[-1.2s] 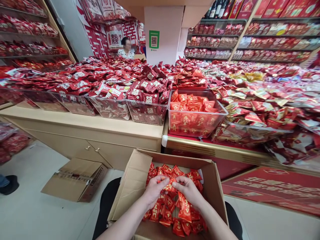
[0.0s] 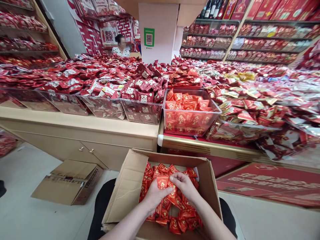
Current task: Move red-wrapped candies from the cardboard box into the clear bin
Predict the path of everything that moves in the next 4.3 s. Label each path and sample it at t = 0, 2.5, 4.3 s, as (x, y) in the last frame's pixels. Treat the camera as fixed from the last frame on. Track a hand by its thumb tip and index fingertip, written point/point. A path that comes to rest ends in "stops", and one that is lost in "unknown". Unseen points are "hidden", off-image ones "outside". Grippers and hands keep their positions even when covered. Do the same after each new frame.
bunch of red-wrapped candies: (163, 183) (165, 179) (163, 209)
left hand: (173, 189)/(171, 179) (164, 178)/(162, 176) (165, 209)/(164, 208)
right hand: (171, 176)/(172, 179) (166, 176)/(167, 175) (166, 191)/(162, 182)

